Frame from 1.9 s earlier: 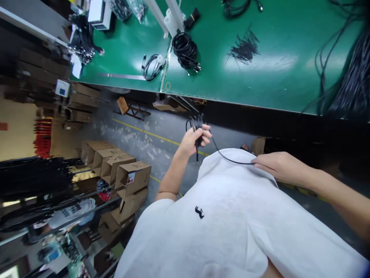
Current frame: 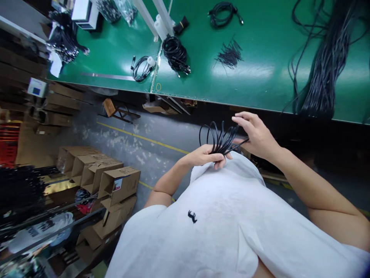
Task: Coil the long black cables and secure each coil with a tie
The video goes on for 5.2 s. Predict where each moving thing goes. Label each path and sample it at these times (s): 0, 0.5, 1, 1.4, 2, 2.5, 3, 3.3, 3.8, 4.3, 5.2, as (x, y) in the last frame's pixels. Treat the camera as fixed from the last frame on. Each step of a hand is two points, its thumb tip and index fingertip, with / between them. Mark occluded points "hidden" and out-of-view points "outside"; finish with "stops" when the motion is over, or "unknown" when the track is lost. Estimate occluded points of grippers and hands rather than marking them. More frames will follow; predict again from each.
long black cable: (220, 140) (247, 144) (250, 148) (221, 143) (222, 147) (223, 143) (204, 139) (225, 142) (188, 130) (221, 148) (222, 148)
left hand: (227, 156)/(230, 160) (228, 148)/(233, 147) (245, 150)/(249, 155) (209, 120)/(215, 123) (227, 136)/(230, 145) (218, 132)/(222, 139) (209, 128)/(214, 128) (224, 143)/(227, 152) (174, 117)/(183, 118) (220, 153)/(222, 161) (220, 157)/(221, 164)
right hand: (234, 137)/(229, 121) (261, 139)/(251, 139) (262, 150)/(258, 139) (248, 155)/(247, 157) (232, 134)/(232, 138) (245, 126)/(243, 131) (240, 165)/(239, 168) (234, 138)/(235, 142) (250, 137)/(250, 144) (231, 141)/(230, 145) (236, 139)/(233, 144)

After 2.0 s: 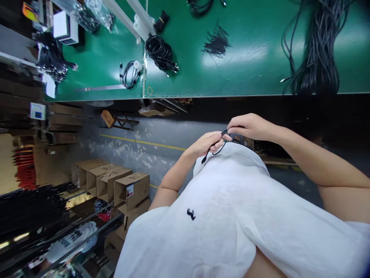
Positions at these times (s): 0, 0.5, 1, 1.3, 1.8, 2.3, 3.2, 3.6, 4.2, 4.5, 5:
long black cable: (220, 143) (221, 138) (201, 138) (222, 138) (184, 132) (219, 145) (220, 145) (182, 133) (223, 148) (186, 133) (223, 146)
left hand: (224, 132)/(228, 140) (213, 128)/(218, 135) (204, 126)/(210, 125) (221, 140)/(226, 148) (167, 122)/(176, 121) (218, 151)/(222, 157) (218, 154)/(222, 161) (164, 128)/(172, 127) (205, 145)/(211, 154) (174, 131)/(182, 130) (214, 157)/(220, 162)
right hand: (228, 128)/(229, 132) (241, 118)/(240, 123) (241, 159)/(241, 162) (230, 132)/(233, 135) (249, 127)/(250, 134) (228, 136)/(228, 140) (232, 134)/(231, 138) (246, 142)/(247, 147) (245, 125)/(247, 131) (252, 145)/(253, 148) (241, 129)/(243, 133)

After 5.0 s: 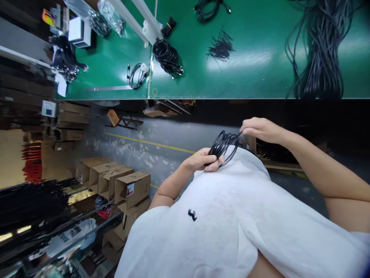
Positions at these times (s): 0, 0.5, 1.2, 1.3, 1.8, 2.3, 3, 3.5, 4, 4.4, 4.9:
long black cable: (224, 147) (196, 138) (218, 145) (218, 146) (216, 146) (216, 149) (217, 147) (220, 146) (221, 143) (222, 121) (221, 114)
left hand: (214, 156)/(221, 162) (183, 133)/(188, 135) (225, 156)/(228, 159) (220, 157)/(225, 159) (210, 152)/(213, 154) (211, 148)/(216, 148) (218, 148)/(222, 149) (223, 153)/(223, 154) (212, 139)/(211, 145) (203, 117)/(209, 122) (207, 119)/(212, 124)
right hand: (243, 130)/(244, 135) (251, 140)/(246, 136) (236, 146)/(231, 149) (239, 148)/(234, 148) (217, 136)/(207, 134) (218, 139)/(210, 129) (221, 133)/(221, 130) (225, 137)/(221, 133) (221, 132)/(223, 133) (240, 103)/(232, 115) (242, 99)/(233, 116)

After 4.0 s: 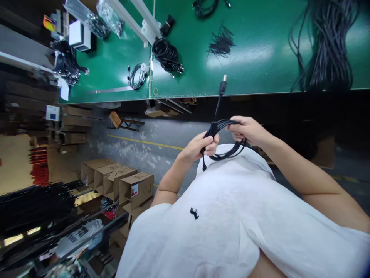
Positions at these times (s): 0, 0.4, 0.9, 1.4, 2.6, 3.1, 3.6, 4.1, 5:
long black cable: (225, 139) (226, 117) (224, 109) (231, 125) (214, 136) (203, 105) (204, 88) (214, 88) (205, 101)
black twist tie: hidden hidden hidden hidden hidden (234, 46) (244, 38) (210, 89) hidden
left hand: (217, 135)/(215, 141) (206, 114)/(212, 118) (210, 115)/(215, 120) (216, 121)/(219, 128) (212, 133)/(211, 140) (197, 105)/(202, 115) (200, 89)/(204, 98) (207, 89)/(214, 97) (205, 99)/(207, 92)
right hand: (225, 128)/(227, 129) (244, 97)/(236, 110) (247, 93)/(237, 111) (227, 110)/(224, 109) (215, 129)/(211, 128) (234, 49)/(236, 48) (252, 43)/(249, 41) (205, 92)/(208, 92) (203, 97)/(203, 99)

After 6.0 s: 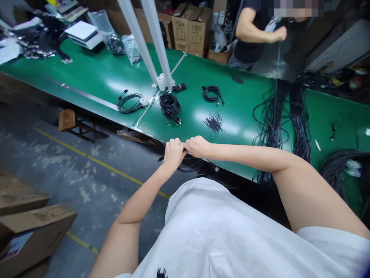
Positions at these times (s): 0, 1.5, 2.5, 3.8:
long black cable: (185, 161) (197, 145) (197, 110) (160, 74)
left hand: (187, 150)/(184, 149) (196, 152)/(195, 156) (185, 128)/(186, 132) (168, 101)/(165, 96)
right hand: (189, 149)/(189, 149) (198, 153)/(198, 160) (204, 123)/(205, 119) (200, 147)/(199, 147)

